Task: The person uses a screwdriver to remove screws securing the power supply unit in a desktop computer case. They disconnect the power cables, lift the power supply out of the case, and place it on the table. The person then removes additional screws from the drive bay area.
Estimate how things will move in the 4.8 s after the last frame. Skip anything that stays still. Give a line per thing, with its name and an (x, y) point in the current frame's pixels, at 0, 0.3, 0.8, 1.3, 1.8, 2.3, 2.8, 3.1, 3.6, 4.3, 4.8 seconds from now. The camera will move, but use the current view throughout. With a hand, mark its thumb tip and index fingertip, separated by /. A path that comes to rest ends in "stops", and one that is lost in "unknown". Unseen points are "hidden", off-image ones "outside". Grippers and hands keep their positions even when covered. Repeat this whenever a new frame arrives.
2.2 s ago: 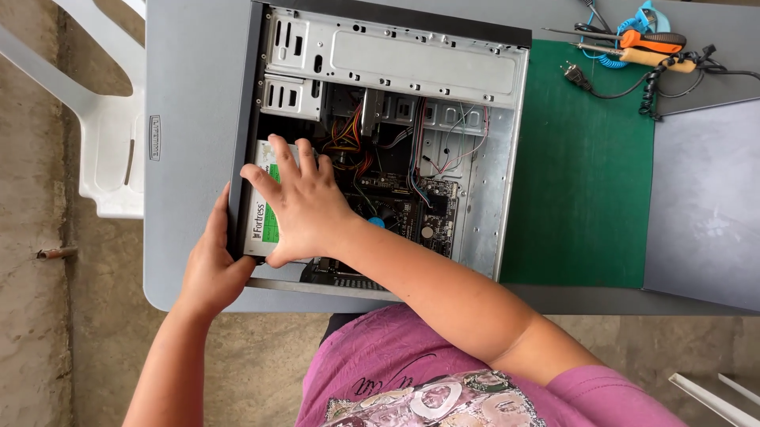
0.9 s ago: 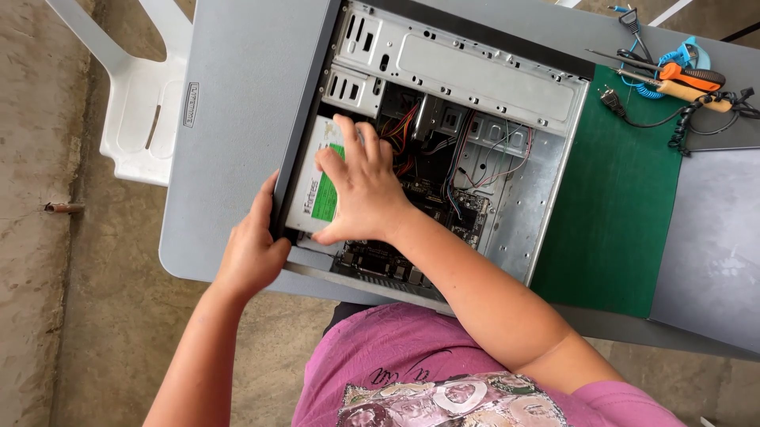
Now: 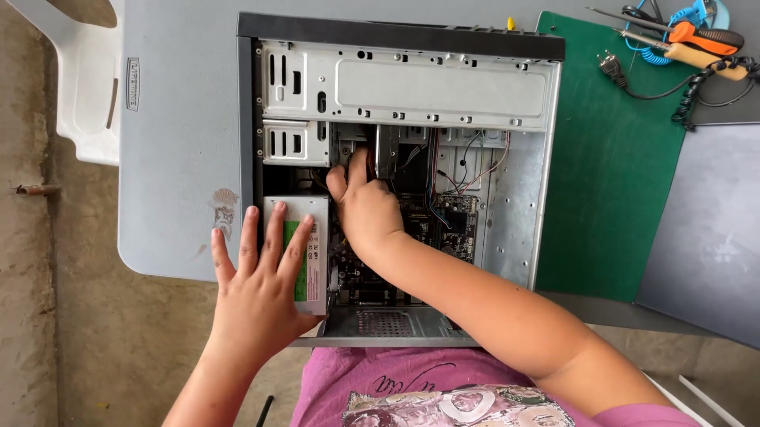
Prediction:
silver power supply with green label: (296, 255) (297, 257) (296, 258) (293, 265) (289, 266) (292, 267) (292, 267) (292, 267) (292, 267) (293, 274) (295, 274)
multicolored power supply cable bundle: (356, 168) (359, 184) (353, 194) (354, 194) (331, 209) (364, 199) (371, 198) (374, 204) (356, 195) (316, 162) (327, 163)
left hand: (314, 319)/(307, 219) (326, 310)/(307, 223) (322, 316)/(306, 226) (342, 335)/(303, 231) (326, 254)/(294, 204) (373, 186)/(369, 175) (349, 187)/(345, 188) (346, 201)/(345, 202) (332, 220)/(328, 189) (335, 172)/(310, 176) (352, 185)/(318, 181)
right hand: (358, 195)/(343, 171) (363, 197)/(356, 194) (380, 217)/(357, 181) (368, 202)/(364, 200) (348, 225)/(345, 194) (358, 266)/(351, 240) (366, 259)/(364, 240) (370, 219)/(381, 202) (360, 217)/(369, 203) (302, 289)/(332, 227) (278, 294)/(332, 222)

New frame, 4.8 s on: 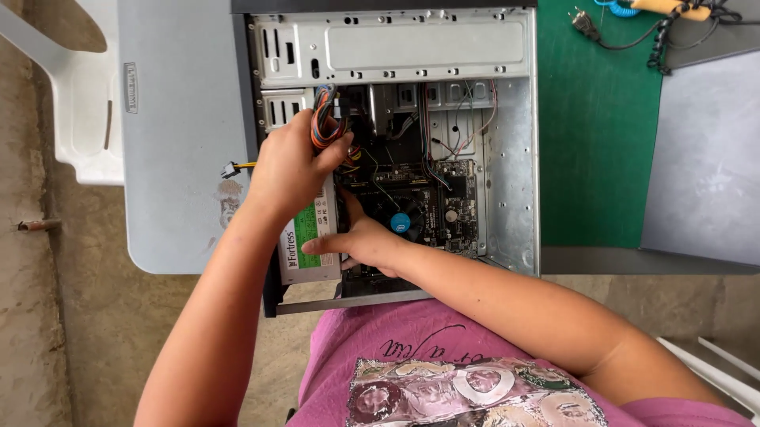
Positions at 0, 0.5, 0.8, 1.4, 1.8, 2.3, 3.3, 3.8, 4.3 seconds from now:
silver power supply with green label: (309, 231) (309, 232) (312, 234) (308, 221) (306, 224) (331, 219) (546, 204) hidden hidden
multicolored power supply cable bundle: (328, 119) (360, 123) (376, 119) (362, 128) (362, 128) (378, 112) (464, 105) (598, 151) (723, 194)
left hand: (354, 140)/(321, 143) (377, 155)/(339, 118) (381, 164)/(351, 100) (261, 201)/(220, 159) (275, 222)/(255, 204) (259, 225)/(250, 208) (265, 200)/(230, 164) (379, 141)/(366, 88) (669, 212)/outside
right hand: (295, 249)/(337, 190) (311, 248)/(340, 194) (325, 254)/(342, 194) (323, 259)/(351, 187) (310, 284)/(247, 187) (363, 282)/(314, 184) (665, 216)/(617, 81) unknown

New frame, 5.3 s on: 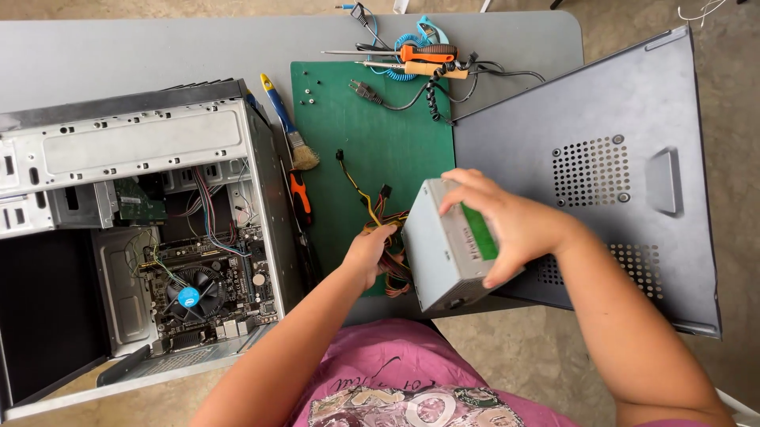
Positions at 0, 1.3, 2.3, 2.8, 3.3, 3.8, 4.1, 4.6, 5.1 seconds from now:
silver power supply with green label: (457, 246) (416, 257) (472, 109) (452, 131) (447, 121) (445, 130) (438, 123) (402, 137) (328, 130)
multicolored power supply cable bundle: (389, 243) (391, 189) (443, 256) (425, 243) (428, 222) (417, 217) stops
left hand: (392, 226)/(390, 229) (373, 205)/(361, 189) (444, 230)/(476, 244) (401, 231)/(435, 235) (441, 250)/(424, 243) (387, 264)/(394, 240) (315, 277)/(338, 255) outside outside
right hand: (488, 288)/(445, 213) (458, 264)/(409, 245) (492, 79)/(530, 55) (426, 113)/(489, 79) (420, 111)/(460, 60) (414, 122)/(449, 79) (412, 110)/(447, 71) (365, 100)/(390, 48) (93, 259)/(89, 255)

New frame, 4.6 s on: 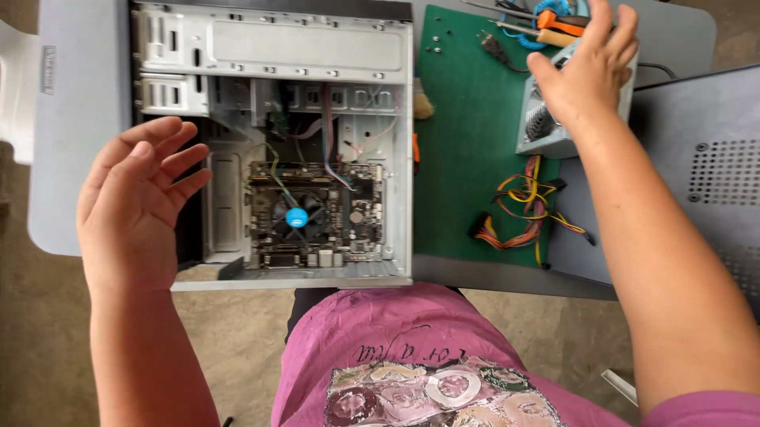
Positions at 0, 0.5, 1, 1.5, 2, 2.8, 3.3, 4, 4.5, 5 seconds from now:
silver power supply with green label: (570, 101) (531, 70) stops
thin front-panel wire bundle: (329, 140) (329, 140) (329, 140) (329, 140) (328, 129) (339, 92) (320, 124) stops
left hand: (151, 156)/(177, 129) (116, 159)/(100, 129) (137, 193)/(105, 131) (136, 191)/(112, 128) (137, 193)/(108, 129) (136, 189)/(107, 127) (138, 186)/(107, 128) (137, 184)/(110, 130) stops
right hand: (536, 57)/(596, 5) (243, 161)/(241, 156) (264, 147)/(265, 149) (347, 155)/(342, 151) (329, 164)/(343, 156) (335, 127)/(334, 123) (315, 140)/(312, 147) (398, 124)/(395, 113) (426, 199)/(427, 193) (618, 109)/(613, 102)

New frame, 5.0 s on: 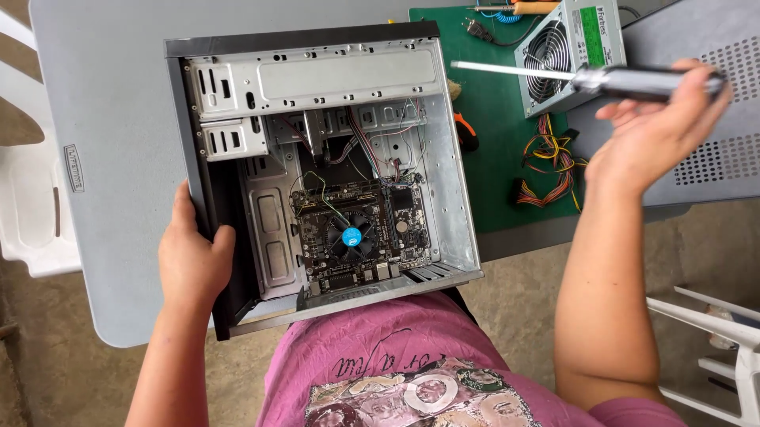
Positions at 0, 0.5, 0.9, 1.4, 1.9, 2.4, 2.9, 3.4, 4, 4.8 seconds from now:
black-handled screwdriver: (594, 78) (430, 47) (435, 59) (361, 12) outside outside outside outside outside hidden
left hand: (220, 230)/(183, 183) (217, 233)/(186, 183) (221, 231)/(187, 182) (307, 162)/(290, 116) (313, 85)/(299, 41) (312, 74)/(301, 41) (312, 74)/(301, 41) (312, 73)/(302, 41) (336, 108)/(290, 62) (338, 148)/(308, 142)
right hand: (686, 76)/(671, 72) outside/(508, 2) (520, 13)/(508, 22) outside outside outside outside outside outside unknown

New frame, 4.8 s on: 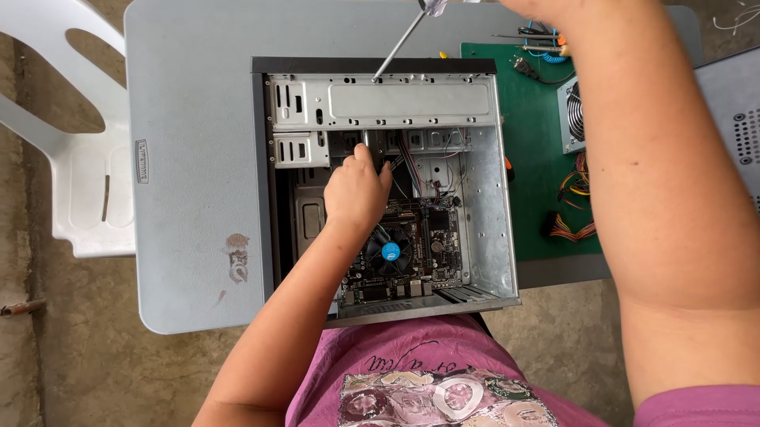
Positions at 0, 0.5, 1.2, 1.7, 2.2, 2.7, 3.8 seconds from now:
black-handled screwdriver: hidden hidden outside outside (401, 4) (410, 13) (427, 7)

